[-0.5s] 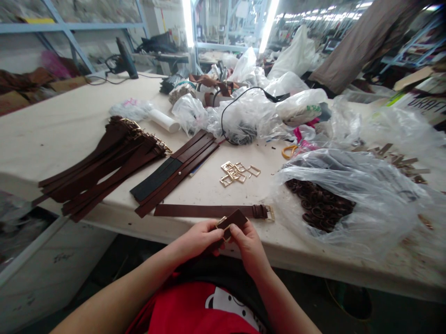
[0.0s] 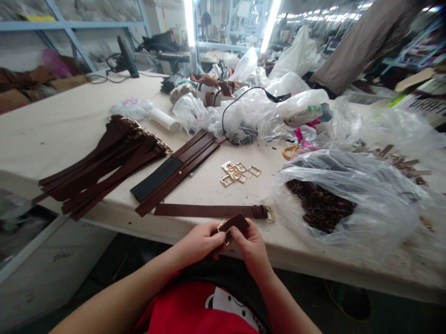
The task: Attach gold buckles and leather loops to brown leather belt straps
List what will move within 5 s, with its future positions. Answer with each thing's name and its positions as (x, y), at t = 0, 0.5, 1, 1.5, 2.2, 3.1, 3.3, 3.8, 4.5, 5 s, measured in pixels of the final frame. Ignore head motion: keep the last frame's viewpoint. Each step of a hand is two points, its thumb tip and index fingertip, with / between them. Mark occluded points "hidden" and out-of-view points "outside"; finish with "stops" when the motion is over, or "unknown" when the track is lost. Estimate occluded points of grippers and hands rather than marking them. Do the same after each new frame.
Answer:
brown leather belt strap: (205, 253) (206, 254) (218, 241) (207, 245) (207, 246) (216, 230) (217, 231) (223, 229) (215, 234) (209, 239)
gold buckle: (224, 232) (225, 229) (228, 233) (224, 231) (226, 231) hidden hidden hidden (225, 219) (231, 225)
small brown leather loop: hidden hidden hidden hidden (286, 197) (244, 213) (241, 212) (235, 214) (230, 215) (225, 226)
left hand: (228, 236)/(229, 243) (232, 238)/(230, 244) (231, 235)/(233, 228) (233, 233)/(231, 233) (233, 233)/(231, 231) (233, 222)/(232, 218) (234, 221)/(234, 215) (233, 223)/(234, 217) (228, 222)/(227, 204) (223, 228)/(226, 205)
right hand: (233, 229)/(232, 229) (232, 225)/(233, 224) (245, 238)/(240, 233) (303, 199)/(302, 200) (293, 197)/(291, 197) (247, 207)/(240, 205) (246, 210)/(241, 200) (238, 213)/(237, 200) (235, 213)/(229, 208) (246, 215)/(234, 214)

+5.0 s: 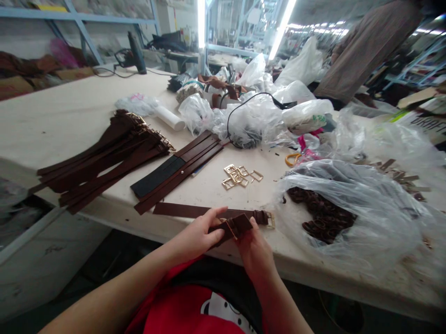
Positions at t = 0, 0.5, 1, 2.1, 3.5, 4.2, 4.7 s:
brown leather belt strap: (209, 243) (201, 257) (206, 261) (197, 266) (198, 263) (215, 202) (213, 199)
gold buckle: (231, 229) (236, 232) (242, 231) (245, 236) (243, 246) (267, 202) (269, 200)
small brown leather loop: (226, 230) (228, 237) (235, 240) (232, 246) (231, 243) (260, 202) (261, 200)
left hand: (223, 232)/(228, 209) (227, 241)/(230, 230) (233, 244)/(237, 245) (231, 247)/(230, 250) (231, 250)/(226, 257) (224, 196)/(220, 197) (180, 156)/(182, 155)
right hand: (248, 220)/(235, 219) (233, 235)/(227, 237) (240, 237)/(232, 223) (237, 236)/(234, 233) (234, 241)/(227, 241) (272, 201)/(269, 199) (267, 214)/(266, 204)

